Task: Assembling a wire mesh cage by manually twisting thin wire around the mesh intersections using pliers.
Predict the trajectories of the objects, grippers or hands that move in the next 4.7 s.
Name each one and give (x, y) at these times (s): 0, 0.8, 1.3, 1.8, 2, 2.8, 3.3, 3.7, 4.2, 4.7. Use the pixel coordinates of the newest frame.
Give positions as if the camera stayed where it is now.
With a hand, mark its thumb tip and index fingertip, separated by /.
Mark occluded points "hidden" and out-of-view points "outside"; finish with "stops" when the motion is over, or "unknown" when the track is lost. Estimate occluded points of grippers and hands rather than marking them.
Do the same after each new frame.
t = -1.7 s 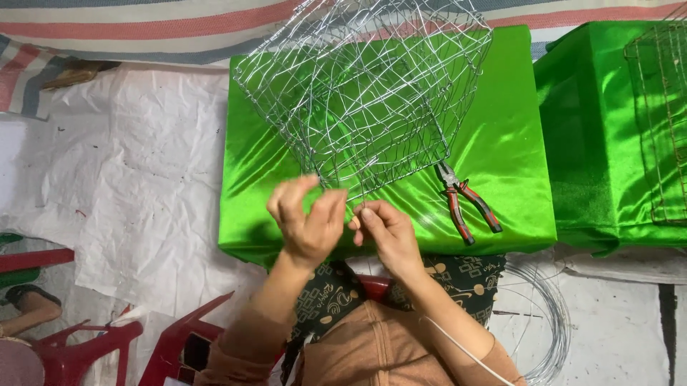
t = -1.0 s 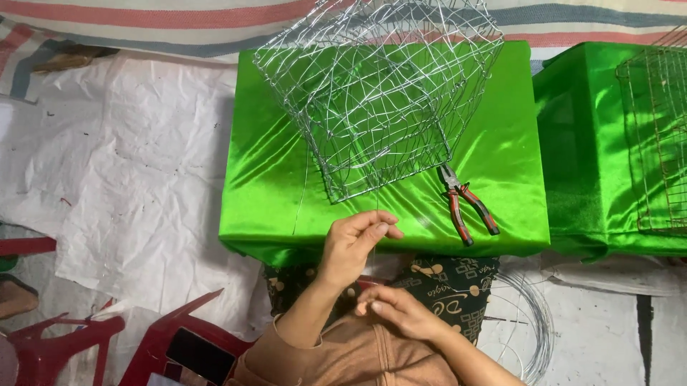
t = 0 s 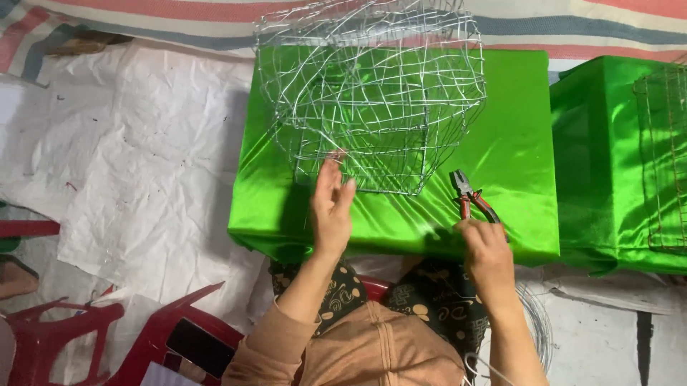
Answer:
silver wire mesh cage: (368, 96) (387, 101) (395, 96) (398, 90) (398, 89) (396, 88) (396, 93) (400, 94) (394, 93) (394, 95)
thin wire strand: (413, 195) (478, 189) (495, 162) (490, 127) (524, 171) (509, 140) (510, 147) (485, 147) (369, 197) (387, 202)
left hand: (352, 182)/(334, 160) (365, 187)/(374, 173) (387, 186)/(390, 175) (379, 180)/(359, 155) (377, 178)/(376, 154) (364, 180)/(370, 162) (363, 180)/(372, 165) (377, 183)/(382, 173) (350, 201)/(356, 187) (364, 184)/(363, 168)
right hand: (471, 235)/(457, 228) (512, 218)/(515, 222) (394, 187)/(394, 198) (385, 150)/(390, 165) (382, 160)/(381, 170) (383, 156)/(388, 163) (383, 163)/(388, 164) (387, 172)/(394, 176) (381, 205)/(379, 207) (361, 203)/(371, 190)

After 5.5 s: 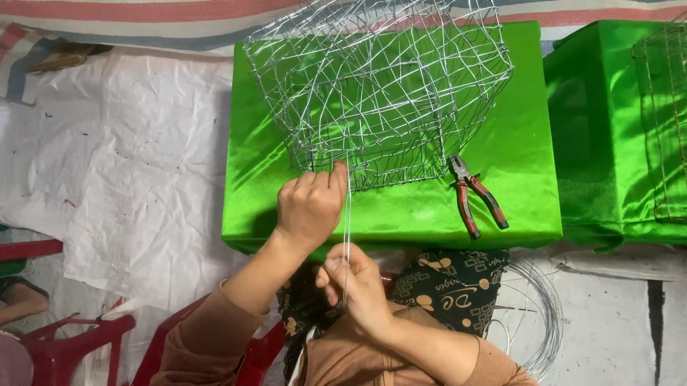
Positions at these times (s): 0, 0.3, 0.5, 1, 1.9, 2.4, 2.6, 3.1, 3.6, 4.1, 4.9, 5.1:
thin wire strand: (347, 236) (355, 242) (349, 235) (352, 216) (341, 220) (341, 221) (344, 208) (349, 150) (365, 196) (340, 201) (349, 194) (337, 201)
left hand: (342, 169)/(339, 170) (344, 172)/(338, 173) (342, 186)/(337, 178) (347, 180)/(345, 188) (347, 176)/(341, 175) (333, 184)/(340, 188) (327, 181)/(335, 196) (323, 180)/(335, 180) (343, 170)/(343, 180) (323, 181)/(323, 174) (326, 180)/(319, 185) (321, 186)/(320, 187)
right hand: (326, 261)/(327, 264) (322, 268)/(317, 271) (332, 224)/(327, 220) (331, 203)/(330, 202) (370, 197)/(365, 192) (367, 152)/(366, 160) (359, 163)/(356, 173) (412, 11)/(408, 37) (392, 193)/(375, 185) (344, 200)/(330, 209) (360, 197)/(349, 198) (341, 208)/(327, 216)

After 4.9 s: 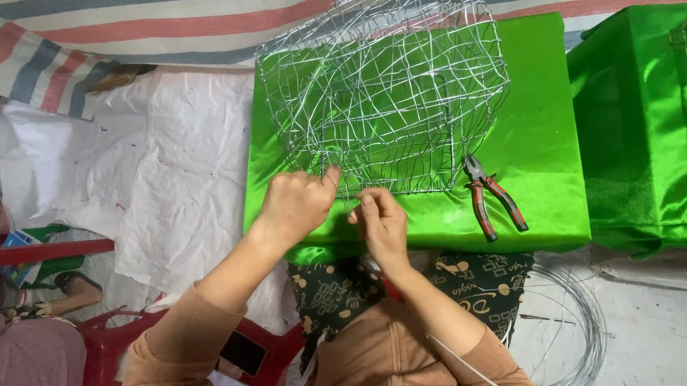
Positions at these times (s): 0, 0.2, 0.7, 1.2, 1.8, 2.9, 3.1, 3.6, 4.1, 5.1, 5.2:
thin wire strand: (356, 193) (343, 199) (336, 215) (330, 210) (329, 209) (345, 230) (384, 252) (350, 251) (342, 216) (390, 207) (388, 203)
left hand: (330, 179)/(325, 184) (326, 185)/(326, 186) (327, 178)/(327, 175) (328, 184)/(326, 198) (334, 175)/(330, 180) (336, 177)/(336, 178) (334, 167)/(351, 180) (355, 171)/(345, 163) (348, 178)/(343, 168) (364, 186)/(359, 180) (361, 180)/(356, 167)
right hand: (367, 196)/(357, 197) (347, 206)/(333, 214) (345, 189)/(336, 200) (345, 187)/(333, 189) (334, 190)/(333, 185) (349, 165)/(348, 203) (329, 181)/(343, 208) (352, 317)/(394, 318) (331, 205)/(328, 199) (402, 215)/(381, 216) (399, 216)/(378, 222)

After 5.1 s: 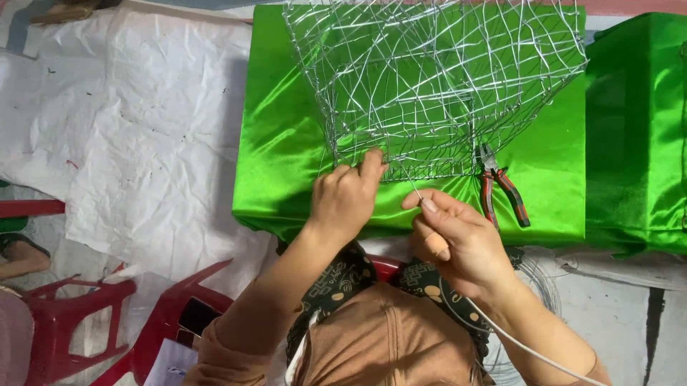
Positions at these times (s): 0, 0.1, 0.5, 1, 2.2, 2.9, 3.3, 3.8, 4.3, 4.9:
silver wire mesh cage: (429, 73) (434, 71) (442, 76) (443, 75) (439, 71) (440, 72) (440, 78) (441, 69) (443, 73) (437, 55)
thin wire strand: (415, 192) (415, 186) (412, 187) (415, 202) (366, 161) (375, 142) (391, 144) (393, 149) (406, 175) (386, 161)
left hand: (385, 167)/(379, 159) (384, 160)/(380, 145) (374, 174)/(370, 164) (374, 159)/(394, 170) (377, 177)/(383, 163) (389, 186)/(373, 157) (386, 183)/(388, 157) (388, 186)/(382, 155) (363, 168)/(392, 161) (384, 160)/(394, 147)
right hand: (428, 201)/(404, 201) (423, 202)/(398, 207) (414, 209)/(397, 215) (403, 214)/(385, 222) (384, 158)/(380, 157) (400, 140)/(400, 148) (403, 149)/(394, 147) (499, 191)/(508, 192) (440, 193)/(443, 178) (455, 170)/(472, 154)

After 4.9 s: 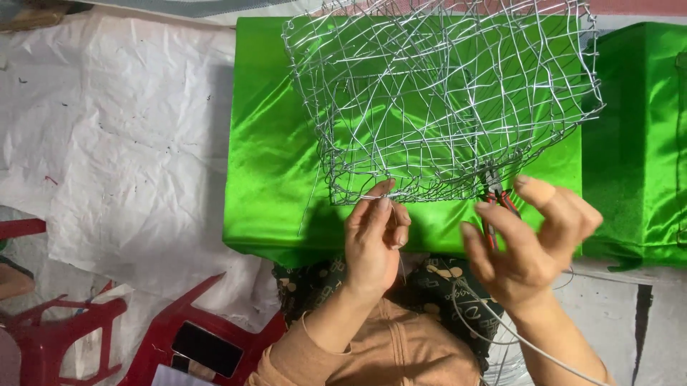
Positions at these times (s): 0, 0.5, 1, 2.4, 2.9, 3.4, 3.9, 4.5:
silver wire mesh cage: (440, 94) (437, 90) (442, 93) (454, 99) (457, 89) (454, 81) (460, 74) (460, 77)
red and black pliers: (497, 204) (497, 204) (497, 204) (509, 194) (406, 241) (382, 231) (373, 233) (369, 229)
thin wire strand: (395, 231) (385, 177) (384, 179) (420, 251) (420, 251) hidden hidden hidden
left hand: (386, 202)/(396, 187) (393, 196)/(398, 198) (396, 193)/(403, 193) (387, 160)/(377, 140) (389, 144)/(384, 144) (402, 146)/(393, 147) (404, 134)/(389, 157) (401, 146)/(393, 153)
right hand: (464, 221)/(481, 204) (390, 184)/(408, 166) (401, 172)/(417, 158) (508, 212)/(514, 222) (421, 302)/(403, 285) (394, 300)/(378, 268) (379, 293)/(372, 272) (372, 288)/(372, 275)

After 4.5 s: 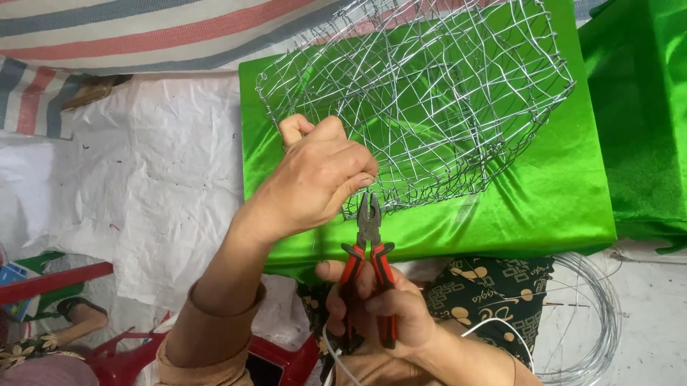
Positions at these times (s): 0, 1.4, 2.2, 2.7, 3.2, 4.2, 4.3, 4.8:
silver wire mesh cage: (416, 102) (419, 110) (422, 113) (425, 116) (404, 113) (385, 109) stops
red and black pliers: (368, 251) (370, 255) (371, 249) (375, 250) (379, 247) (451, 252) (461, 242) (446, 224)
left hand: (374, 174)/(366, 181) (380, 180)/(367, 179) (374, 175)/(375, 171) (377, 173)/(379, 174) unknown
right hand: (368, 310)/(368, 298) (372, 328)/(344, 297) (376, 322)/(351, 293) (370, 316)/(370, 303) (377, 308)/(370, 297) (452, 307)/(436, 281) (473, 292)/(466, 263) (472, 265)/(478, 244)

